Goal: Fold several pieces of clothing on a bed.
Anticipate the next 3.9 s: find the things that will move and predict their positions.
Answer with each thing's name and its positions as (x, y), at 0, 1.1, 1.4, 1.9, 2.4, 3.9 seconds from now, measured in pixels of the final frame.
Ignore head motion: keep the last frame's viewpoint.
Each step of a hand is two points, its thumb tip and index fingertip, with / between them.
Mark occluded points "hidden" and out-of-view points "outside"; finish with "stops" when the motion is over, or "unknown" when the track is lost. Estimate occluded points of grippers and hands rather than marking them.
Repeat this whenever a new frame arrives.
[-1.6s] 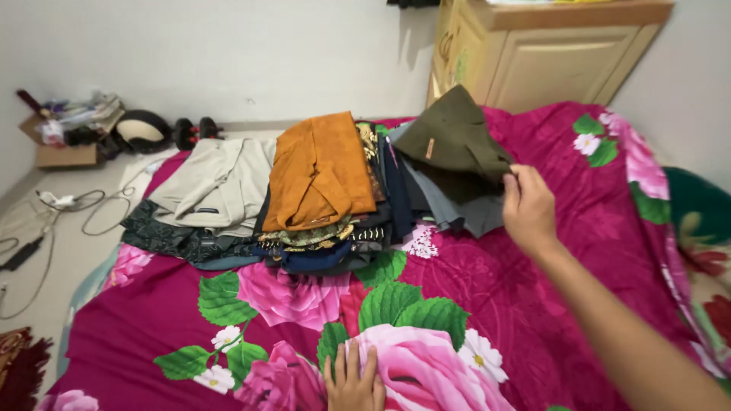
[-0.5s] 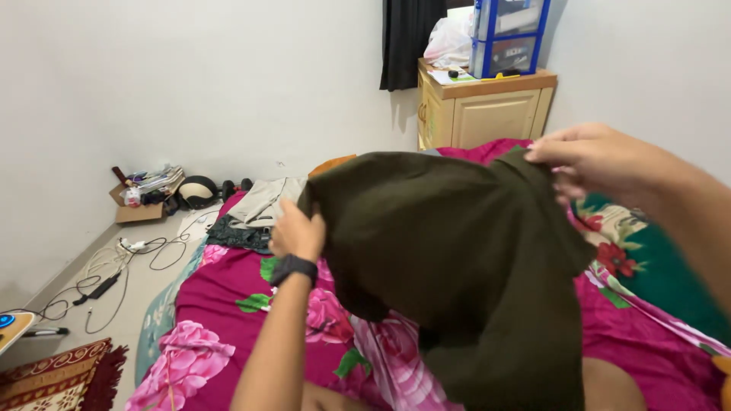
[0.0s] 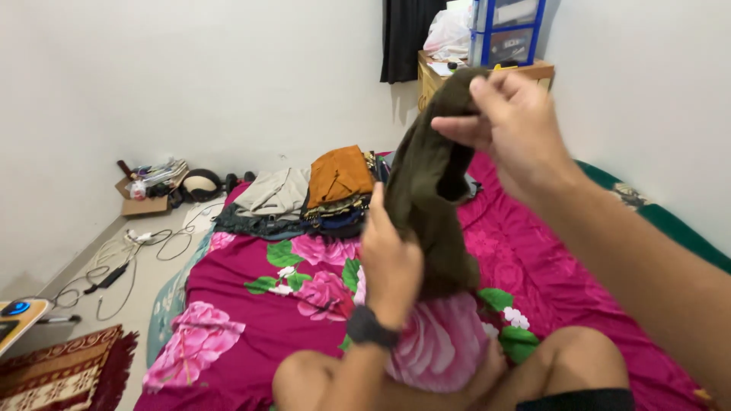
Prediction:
olive green shirt: (432, 200) (422, 236) (424, 261) (326, 251) (431, 343) (443, 368)
left hand: (409, 224)/(380, 187) (300, 106)/(303, 103) (292, 137)/(291, 129) unknown
right hand: (480, 80)/(473, 94) (547, 84)/(543, 75) (496, 116)/(493, 106) (463, 131)/(453, 119) (530, 285)/(522, 267) (480, 254)/(483, 238)

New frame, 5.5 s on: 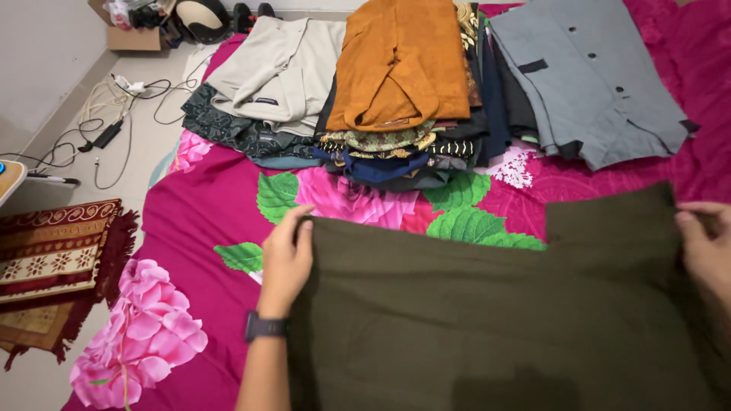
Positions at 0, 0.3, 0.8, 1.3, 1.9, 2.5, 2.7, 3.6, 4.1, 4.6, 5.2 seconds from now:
olive green shirt: (491, 331) (492, 326) (490, 352) (490, 352) (494, 332) (495, 344) (483, 338) (499, 327) (477, 341) stops
left hand: (307, 222)/(308, 207) (313, 217)/(310, 204) (318, 269)/(306, 226) (294, 382)/(294, 365) (329, 256)/(325, 251) (309, 269)/(295, 254) (316, 250)/(296, 237) (335, 202)/(326, 199) (452, 282)/(448, 245) (400, 299)/(384, 264) (343, 347)/(329, 310)
right hand: (678, 219)/(687, 213) (685, 210)/(699, 198) (680, 297)/(722, 272) outside (612, 320)/(634, 308) (623, 333)/(644, 311) (624, 319)/(643, 303) (671, 186)/(682, 186) (510, 292)/(522, 253) (566, 327)/(600, 294) outside/(663, 373)

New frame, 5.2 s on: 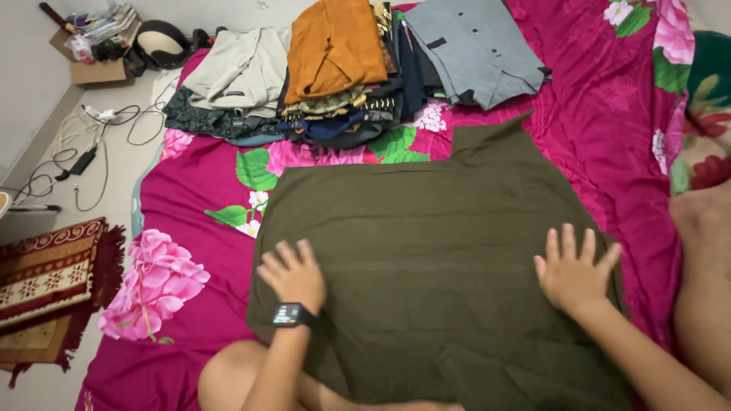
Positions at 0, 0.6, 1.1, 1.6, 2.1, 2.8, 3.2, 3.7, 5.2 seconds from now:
olive green shirt: (440, 274) (440, 274) (431, 269) (426, 273) (420, 277) (410, 289) (418, 230) stops
left hand: (325, 266)/(309, 239) (343, 410)/(339, 369) (273, 370)/(270, 359) (231, 389)/(233, 377) (225, 379)/(231, 367) outside/(216, 402) (376, 299)/(367, 277) (337, 245)/(318, 220) (382, 213)/(378, 185)
right hand: (531, 261)/(544, 229) outside/(522, 393) (537, 384)/(523, 362) (528, 402)/(518, 390) (522, 362)/(520, 356) (529, 404)/(524, 406) (438, 266)/(443, 234) (509, 241)/(529, 213) (421, 229)/(420, 199)

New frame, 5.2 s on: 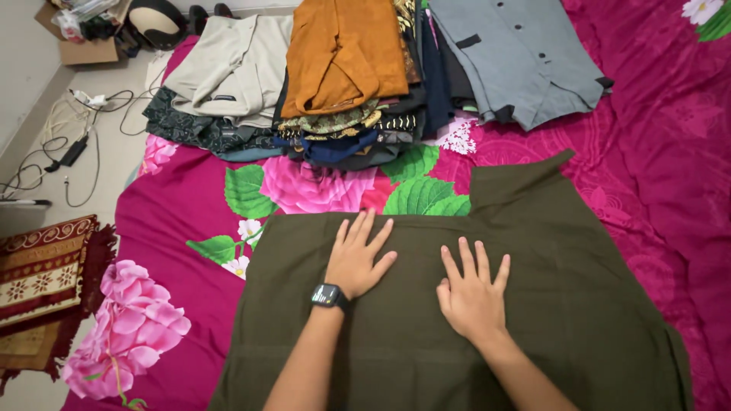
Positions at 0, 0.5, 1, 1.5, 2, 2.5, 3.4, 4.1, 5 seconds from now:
left hand: (396, 256)/(393, 222) (382, 260)/(380, 226) (381, 248)/(376, 221) (374, 243)/(360, 219) (380, 247)/(368, 219) (390, 255)/(382, 223) (398, 256)/(386, 228) (421, 316)/(400, 286) (373, 320)/(353, 287)
right hand: (442, 281)/(444, 245) (398, 265)/(397, 231) (401, 265)/(400, 231) (401, 263)/(400, 230) (398, 262)/(398, 230) (543, 251)/(570, 223) (534, 283)/(563, 250) (568, 331)/(597, 301) (585, 335)/(610, 298)

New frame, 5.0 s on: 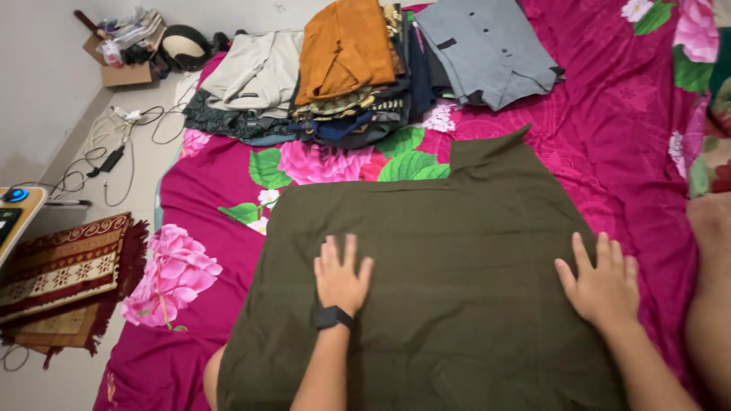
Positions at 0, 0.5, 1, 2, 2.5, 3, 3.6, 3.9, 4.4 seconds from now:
left hand: (379, 264)/(362, 237) (353, 264)/(340, 237) (394, 257)/(387, 228) (402, 262)/(393, 232) (411, 214)/(410, 189) (409, 213)/(409, 186) (333, 210)/(323, 188) (393, 211)/(382, 195) (341, 204)/(323, 183)
right hand: (554, 266)/(573, 236) (479, 290)/(487, 252) (483, 287)/(492, 251) (416, 225)/(417, 196) (414, 220)/(415, 190) (414, 219)/(421, 191) (410, 220)/(417, 191) (410, 220)/(416, 190) (421, 218)/(427, 189)

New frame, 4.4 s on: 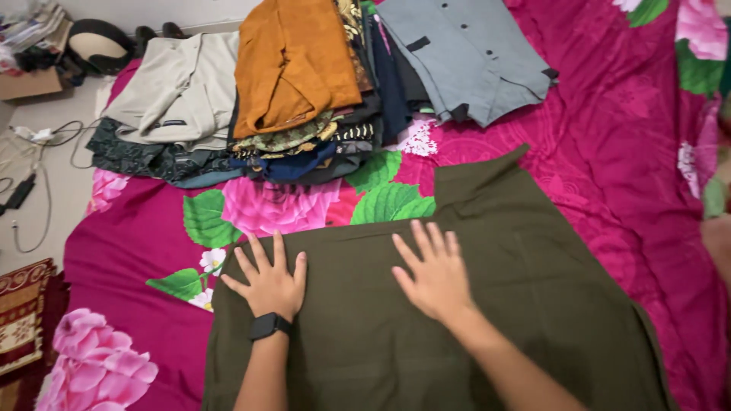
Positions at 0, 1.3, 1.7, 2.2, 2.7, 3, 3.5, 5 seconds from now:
left hand: (301, 256)/(274, 232) (346, 311)/(330, 278) (405, 344)/(396, 308) (421, 372)/(412, 328) (450, 374)/(440, 334) (308, 337)/(290, 306) (381, 310)/(368, 277) (521, 187)/(512, 151)
right hand: (401, 267)/(404, 231) (531, 304)/(551, 265) (491, 347)/(500, 306) (510, 368)/(519, 320) (489, 349)/(498, 309) (514, 349)/(525, 307) (507, 307)/(523, 269) (521, 265)/(544, 221)

